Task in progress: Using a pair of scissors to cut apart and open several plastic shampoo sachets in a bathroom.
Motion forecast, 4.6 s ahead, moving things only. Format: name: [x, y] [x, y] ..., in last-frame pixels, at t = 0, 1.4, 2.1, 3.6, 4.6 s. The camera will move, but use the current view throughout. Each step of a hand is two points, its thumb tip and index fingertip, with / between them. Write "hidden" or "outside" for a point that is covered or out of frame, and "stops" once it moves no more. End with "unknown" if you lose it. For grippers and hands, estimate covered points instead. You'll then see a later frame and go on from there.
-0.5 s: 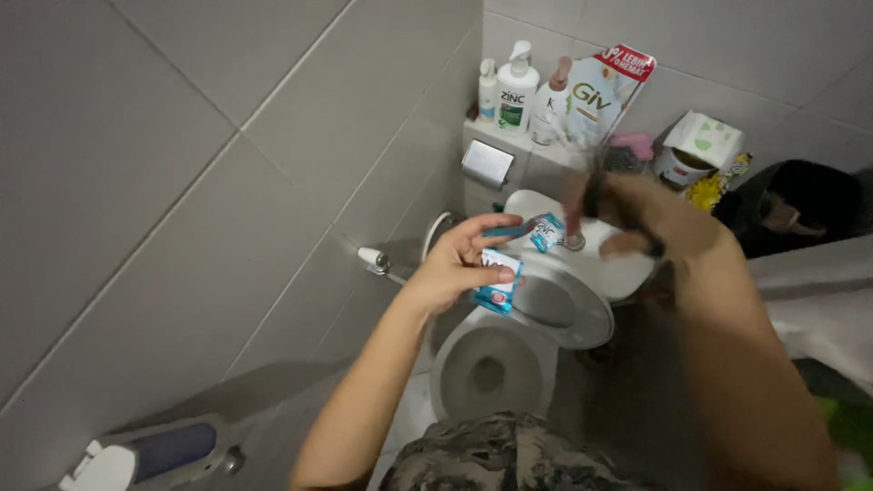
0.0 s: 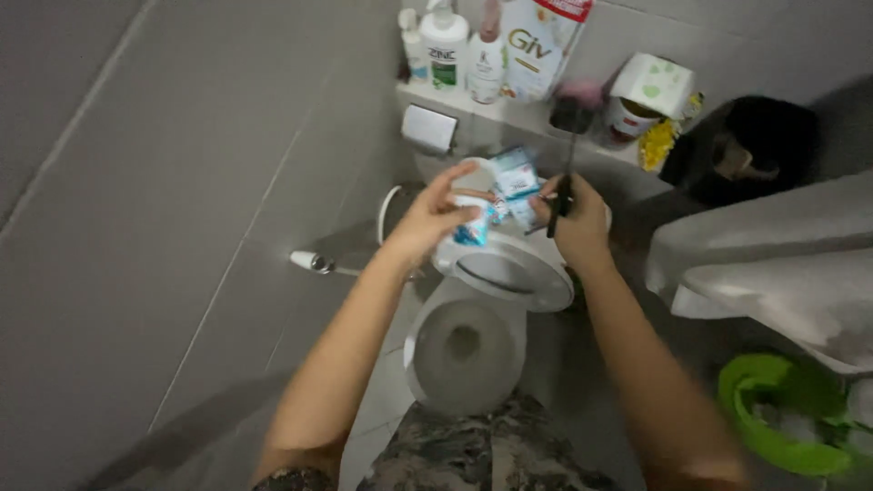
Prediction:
black-handled scissors: [563, 191] [567, 164] [467, 220] [503, 253] [459, 271]
blue and white twin shampoo sachet strip: [518, 188] [529, 210] [340, 230] [349, 259] [365, 273]
loose blue and white shampoo sachets: [472, 221] hidden [436, 234] stops
left hand: [474, 215]/[475, 170] [510, 224]/[525, 187] [330, 234]/[293, 182] [356, 293]/[338, 216] [371, 304]/[362, 226]
right hand: [530, 203]/[545, 194] [531, 177]/[541, 168] [464, 258]/[444, 229] [508, 309]/[463, 260] [472, 329]/[438, 290]

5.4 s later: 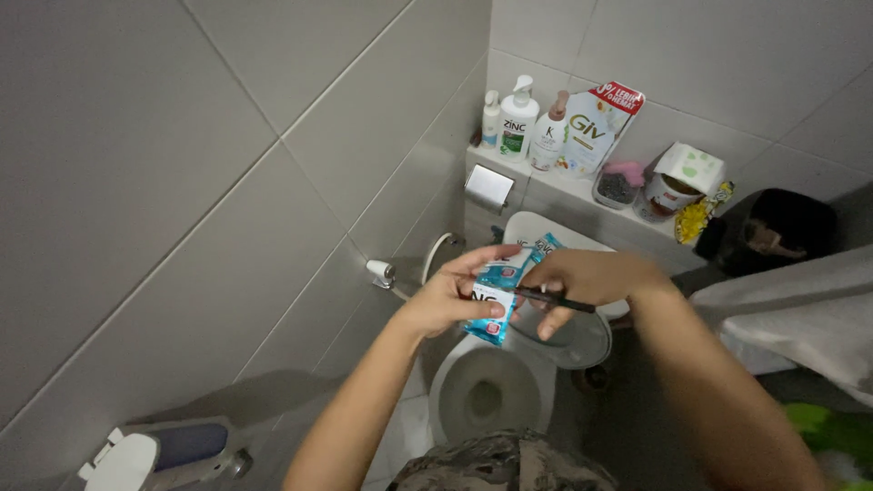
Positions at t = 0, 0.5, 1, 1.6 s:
black-handled scissors: [543, 297] [567, 278] [534, 220] [588, 271]
blue and white twin shampoo sachet strip: [496, 293] [465, 274] [466, 272] [525, 278]
left hand: [499, 313]/[515, 248] [472, 277]/[477, 236] [431, 244]/[463, 245] [525, 274]/[515, 236]
right hand: [545, 340]/[521, 315] [568, 327]/[538, 290] [551, 238]/[537, 224] [593, 282]/[585, 276]

